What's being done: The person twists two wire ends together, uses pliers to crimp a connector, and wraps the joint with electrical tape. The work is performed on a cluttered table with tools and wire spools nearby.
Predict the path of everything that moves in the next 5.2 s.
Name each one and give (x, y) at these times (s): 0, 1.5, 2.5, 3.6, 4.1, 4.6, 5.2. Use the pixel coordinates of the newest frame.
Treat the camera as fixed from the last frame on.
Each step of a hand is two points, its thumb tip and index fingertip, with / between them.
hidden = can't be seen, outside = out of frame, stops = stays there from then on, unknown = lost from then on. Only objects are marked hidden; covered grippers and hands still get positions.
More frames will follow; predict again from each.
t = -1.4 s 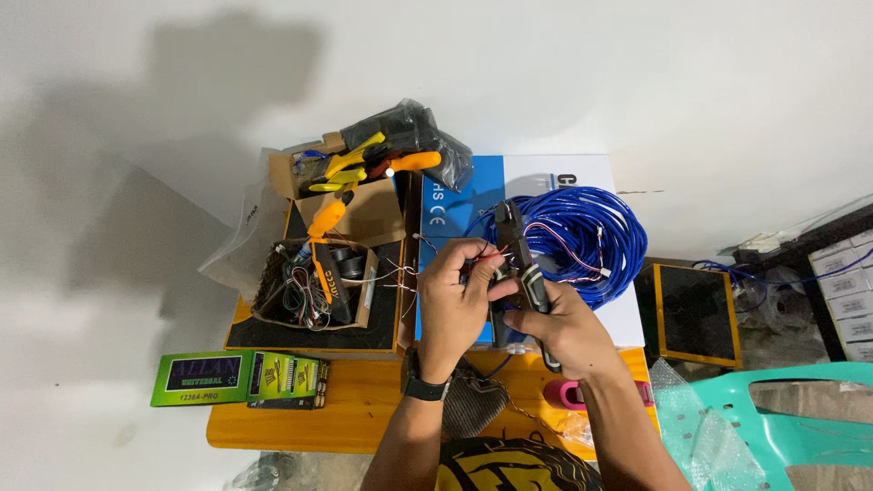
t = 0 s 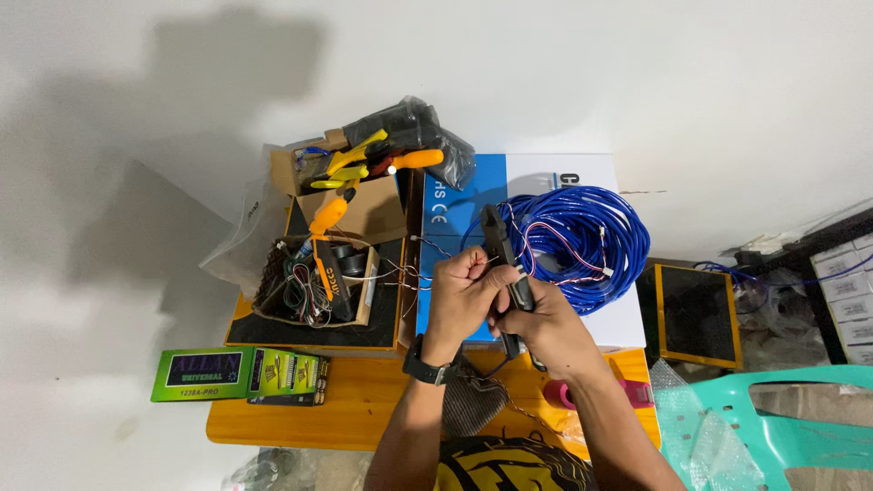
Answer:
black and grey wire stripper pliers: (509, 270) (559, 252) stops
twisted red, white and black wire lead: (443, 278) (452, 274) (447, 272) (464, 274) stops
left hand: (515, 266)/(488, 284) (496, 258)/(497, 252) (482, 259)/(483, 253) (512, 278)/(512, 256) (502, 267)/(497, 265) (512, 285)/(505, 276) (504, 276)/(512, 262)
right hand: (502, 323)/(502, 312) (522, 277)/(523, 261) (527, 280)/(521, 270) (526, 272)/(523, 257) (522, 273)/(520, 274) stops

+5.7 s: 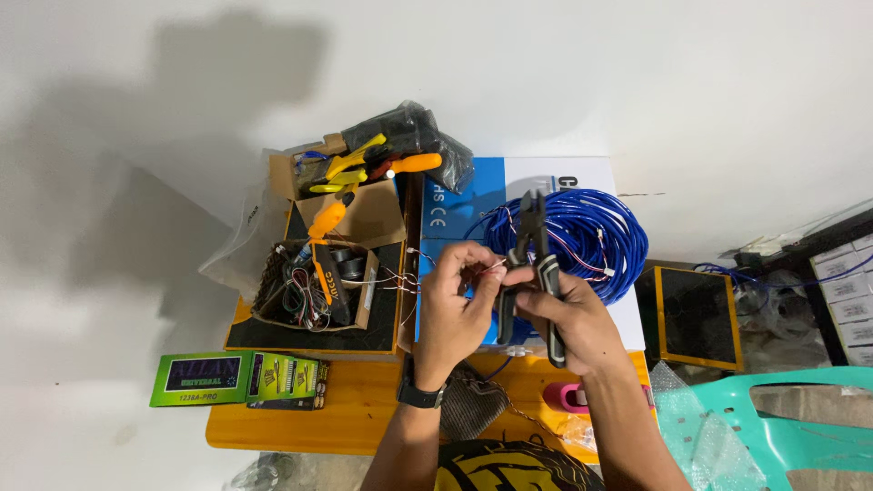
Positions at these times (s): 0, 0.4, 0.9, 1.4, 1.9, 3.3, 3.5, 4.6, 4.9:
black and grey wire stripper pliers: (533, 262) (524, 271) (520, 275) (517, 273) (514, 274) (606, 237) (607, 238) (579, 207) (589, 218)
twisted red, white and black wire lead: (450, 278) (449, 277) (451, 278) (451, 279) (449, 283) (456, 284) (446, 296) (429, 285) (439, 293)
left hand: (500, 269)/(490, 257) (498, 265)/(477, 252) (500, 265)/(477, 253) (500, 265)/(481, 256) (526, 287)/(488, 291) (465, 277)/(449, 270) (418, 275)/(410, 267) (393, 288)/(378, 268) (399, 293)/(409, 292)
right hand: (521, 298)/(508, 280) (512, 318)/(498, 292) (505, 314)/(494, 301) (508, 315)/(505, 312) (513, 320)/(507, 315) (593, 276)/(596, 257) (598, 269)/(615, 248) (552, 211)/(560, 203) (507, 226)/(520, 221)

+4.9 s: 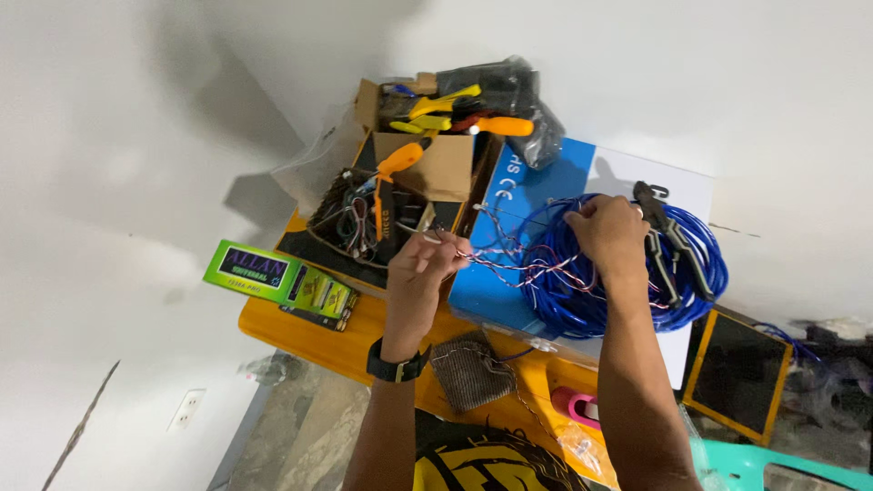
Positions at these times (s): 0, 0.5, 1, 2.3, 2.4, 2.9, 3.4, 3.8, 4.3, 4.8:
twisted red, white and black wire lead: (484, 259) (485, 245) (498, 255) (481, 267) (474, 276) (470, 276) (440, 296) (371, 298) (369, 267) (379, 260)
twisted red, white and black wire lead: (550, 267) (553, 264) (565, 276) (490, 238) (481, 252) (523, 258) (518, 284) (552, 245) (517, 259) (494, 257)
left hand: (447, 247)/(456, 250) (442, 232)/(447, 228) (478, 227)/(483, 228) (474, 229)/(459, 233) (469, 226)/(453, 229) (474, 217)/(458, 223) (471, 234)/(473, 256) (361, 214)/(382, 224) (308, 206)/(335, 220) (340, 204)/(359, 215)
right hand: (568, 218)/(584, 217) (577, 216)/(584, 214) (586, 227)/(589, 224) (547, 256)/(532, 239) (513, 281)/(502, 263) (606, 328)/(597, 311) (582, 274)/(574, 262) (749, 272)/(727, 256) (653, 262)/(623, 261) (590, 260)/(578, 251)

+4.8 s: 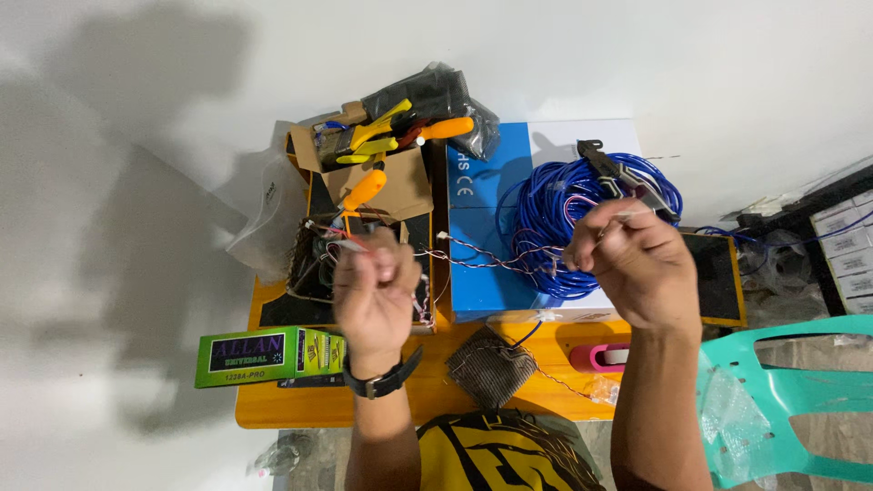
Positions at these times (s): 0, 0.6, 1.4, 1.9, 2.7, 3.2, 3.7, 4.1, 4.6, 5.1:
twisted red, white and black wire lead: (413, 300) (473, 307) (489, 306) (491, 297) (488, 304) (495, 301) (500, 307) (500, 306) (476, 280) (502, 298)
twisted red, white and black wire lead: (529, 259) (524, 278) (523, 278) (527, 280) (528, 283) (527, 284) (531, 291) (532, 291) (528, 273) (531, 282)
left hand: (356, 258)/(378, 263) (475, 245)/(481, 239) (483, 246)/(498, 233) (505, 250)/(509, 246) (507, 259)/(511, 251) (509, 262)/(512, 260) (521, 278)/(520, 278) (523, 277)/(524, 279) (522, 264)/(518, 250) (518, 269)/(515, 264)
right hand: (609, 232)/(595, 227) (539, 271)/(535, 264) (532, 274)/(539, 257) (514, 287)/(513, 272) (508, 291)/(510, 272) (539, 267)/(532, 259) (539, 274)/(532, 261) (537, 278)/(530, 263) (537, 251)/(538, 261) (536, 266)/(535, 258)

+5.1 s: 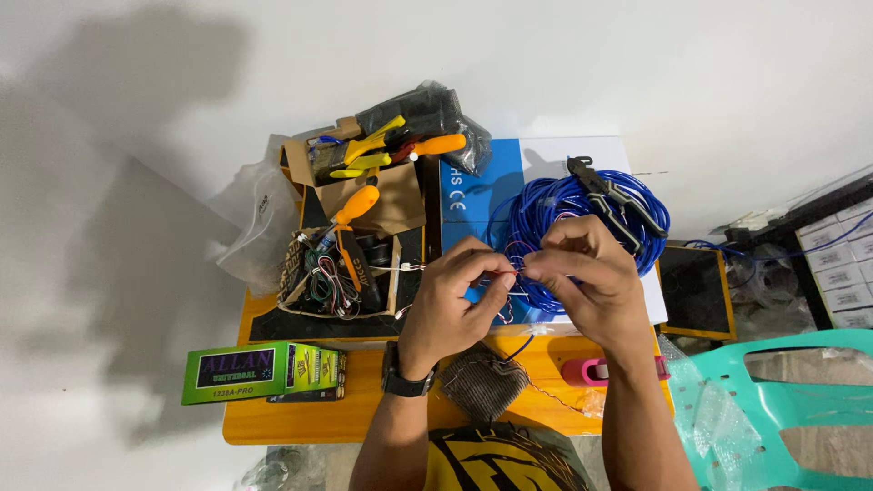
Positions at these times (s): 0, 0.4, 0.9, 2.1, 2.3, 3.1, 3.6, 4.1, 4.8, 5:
twisted red, white and black wire lead: (495, 306) (501, 303) (501, 304) (498, 304) (499, 306) (498, 307) (480, 297) (486, 307) (470, 289) (468, 304)
twisted red, white and black wire lead: (524, 289) (524, 284) (528, 280) (523, 278) (521, 281) (520, 283) (516, 283) (510, 285) (499, 282) (491, 294)
left hand: (512, 277)/(509, 271) (513, 274)/(510, 262) (513, 270)/(509, 260) (506, 268)/(500, 259) (506, 270)/(501, 260) (506, 270)/(502, 259) (501, 272)/(501, 260) (493, 269)/(489, 258) (475, 274)/(474, 266) (457, 272)/(457, 265)
right hand: (529, 273)/(529, 266) (530, 269)/(534, 275) (542, 261)/(544, 242) (528, 269)/(526, 249) (524, 274)/(518, 257) (519, 271)/(520, 250) (521, 265)/(528, 281) (511, 273)/(514, 259) (476, 316)/(492, 262) (482, 287)/(489, 273)

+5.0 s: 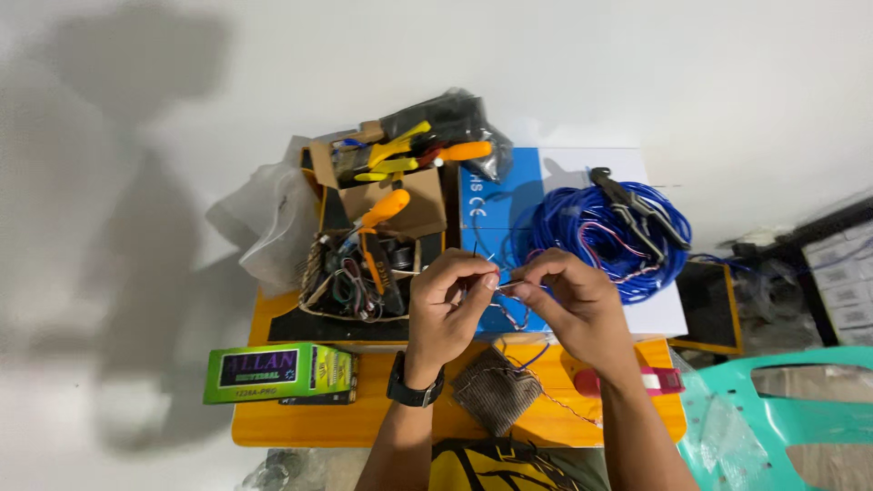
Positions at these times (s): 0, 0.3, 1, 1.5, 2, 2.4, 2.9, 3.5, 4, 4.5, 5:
twisted red, white and black wire lead: (502, 308) (482, 299) (486, 277) (497, 283) (505, 281) (510, 286) (500, 285) (509, 288) (512, 289) (501, 287) (499, 289)
twisted red, white and black wire lead: (524, 299) (516, 284) (530, 275) (544, 293) (542, 295) (544, 305) (533, 300) stops
left hand: (491, 276)/(491, 269) (488, 280)/(492, 271) (500, 274)/(495, 259) (514, 286)/(511, 281) (491, 266)/(484, 255) (503, 271)/(505, 265) (499, 277)/(488, 271) (502, 276)/(494, 274) (509, 275)/(496, 274) (483, 264)/(475, 258) (486, 254)/(486, 249)
right hand: (514, 292)/(522, 278) (496, 300)/(499, 277) (529, 274)/(523, 268) (541, 275)/(538, 253) (552, 277)/(558, 270) (539, 280)/(539, 282) (533, 274)/(533, 271) (530, 268)/(532, 261) (528, 266)/(528, 260) (547, 259)/(546, 254) (567, 249)/(561, 247)

